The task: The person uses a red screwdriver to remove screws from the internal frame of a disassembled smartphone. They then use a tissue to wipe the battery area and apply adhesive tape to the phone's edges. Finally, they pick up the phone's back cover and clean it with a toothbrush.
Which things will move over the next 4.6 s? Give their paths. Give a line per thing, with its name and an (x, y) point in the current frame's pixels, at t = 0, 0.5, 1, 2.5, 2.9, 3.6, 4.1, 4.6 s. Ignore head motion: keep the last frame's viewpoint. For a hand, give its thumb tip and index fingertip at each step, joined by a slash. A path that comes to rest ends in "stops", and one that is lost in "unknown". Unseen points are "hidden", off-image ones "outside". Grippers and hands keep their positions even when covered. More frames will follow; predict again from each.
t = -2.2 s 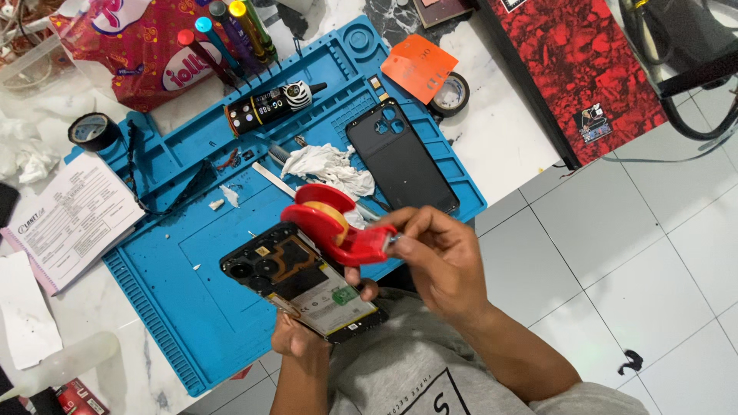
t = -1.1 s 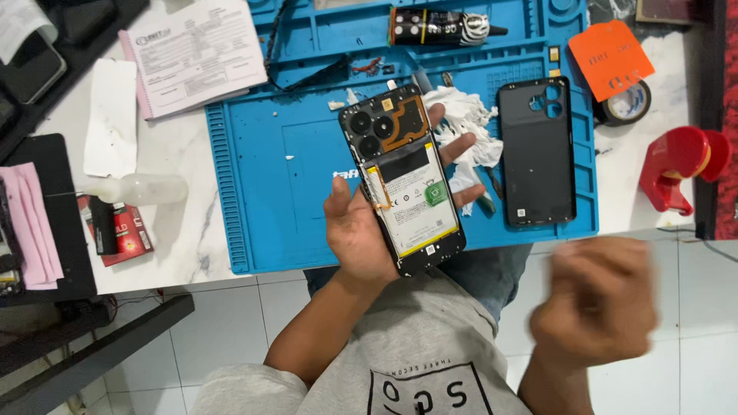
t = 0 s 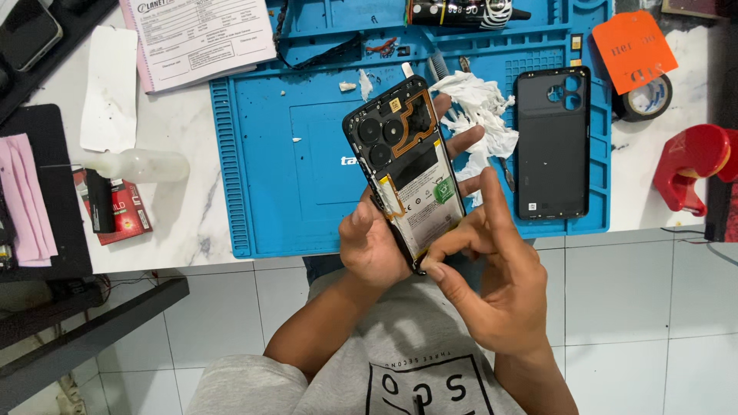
opened smartphone with exposed battery: (406, 173) (408, 174) (410, 174) (420, 183) (407, 183) (419, 184) (397, 174) (376, 174)
left hand: (364, 210)/(425, 111) (372, 225)/(430, 116) (367, 231)/(425, 117) (398, 293)/(408, 132) (321, 195)/(411, 155) (335, 177)/(421, 153) (322, 150)/(406, 116) (322, 150)/(382, 117)
right hand: (430, 267)/(492, 179) (430, 251)/(476, 168) (429, 246)/(474, 165) (415, 248)/(439, 187) (421, 309)/(450, 218) (395, 337)/(405, 249) (528, 190)/(570, 155) (507, 196)/(605, 148)

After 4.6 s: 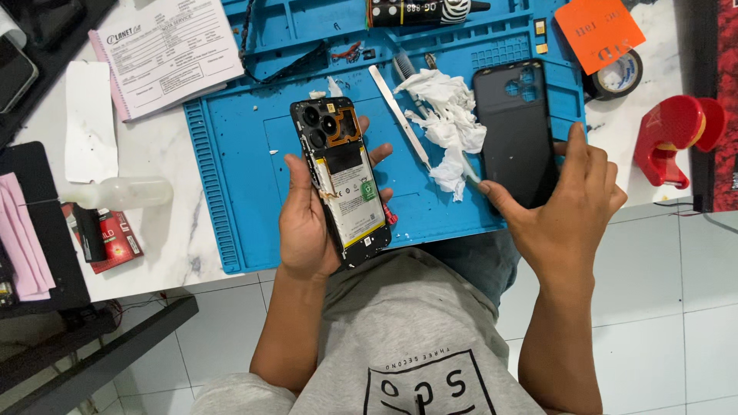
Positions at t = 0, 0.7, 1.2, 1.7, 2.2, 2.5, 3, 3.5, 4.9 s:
opened smartphone with exposed battery: (341, 181) (339, 179) (342, 182) (370, 199) (286, 153) (280, 152) (264, 132) stops
black phone back cover: (517, 135) (635, 124) (629, 115) (499, 134) (503, 133) (440, 116) (393, 134) (311, 181) (238, 206)
left hand: (290, 162)/(349, 122) (273, 162)/(342, 118) (284, 164)/(357, 110) (276, 240)/(372, 154) (258, 168)/(263, 130) (250, 179)/(240, 135) (251, 218)/(215, 171) (314, 262)/(276, 128) (265, 257)/(110, 200)
right hand: (485, 187)/(575, 130) (648, 170)/(658, 167) (609, 169)/(635, 173) (544, 205)/(537, 156) (513, 191)/(509, 153) (488, 153)/(462, 117) (439, 150)/(418, 129) (364, 180)/(342, 165) (450, 147)/(456, 131)

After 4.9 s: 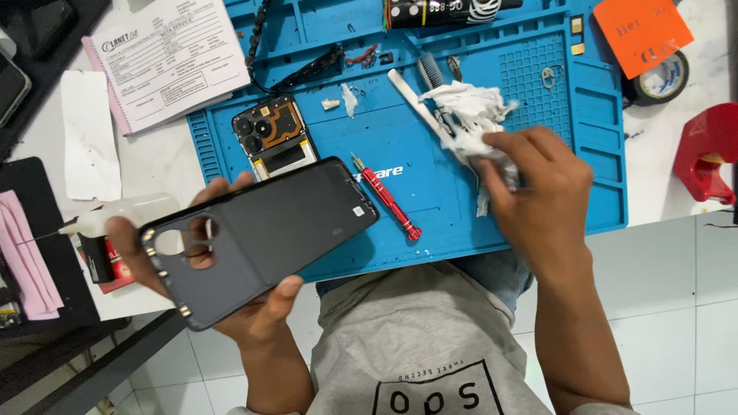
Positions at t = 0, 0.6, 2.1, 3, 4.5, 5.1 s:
black phone back cover: (258, 242) (322, 230) (390, 246) (353, 192) (381, 248) (382, 247)
crumpled white tissue: (475, 127) (560, 73) stops
white and teal toothbrush: (455, 121) (457, 127) (434, 227) (475, 229) (460, 224) (458, 232)
left hand: (287, 293)/(120, 239) (351, 277)/(208, 208) (369, 275)/(337, 158) (355, 235)/(279, 123) (421, 290)/(330, 270) (418, 287)/(330, 271)
right hand: (478, 161)/(486, 145) (465, 185)/(470, 160) (501, 251)/(467, 234) (513, 264)/(504, 240) (496, 290)/(475, 245) (495, 296)/(471, 250)

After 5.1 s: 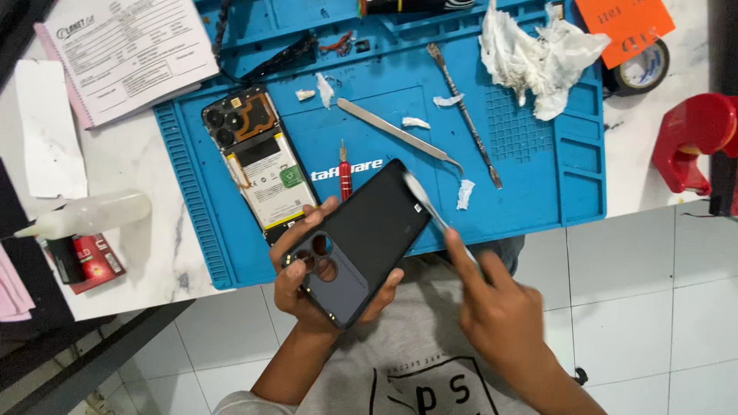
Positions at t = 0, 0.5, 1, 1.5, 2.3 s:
black phone back cover: (357, 243) (361, 235) (374, 240) (387, 240) (423, 256)
white and teal toothbrush: (441, 224) (444, 206) (450, 221) (460, 219) (489, 227)
left hand: (397, 282)/(301, 270) (392, 278)/(297, 263) (408, 283)/(321, 284) (423, 278)/(345, 264) (452, 302)/(432, 359)
right hand: (478, 287)/(453, 241) (493, 264)/(457, 222) (497, 271)/(465, 237) (509, 271)/(471, 236) (532, 282)/(512, 244)

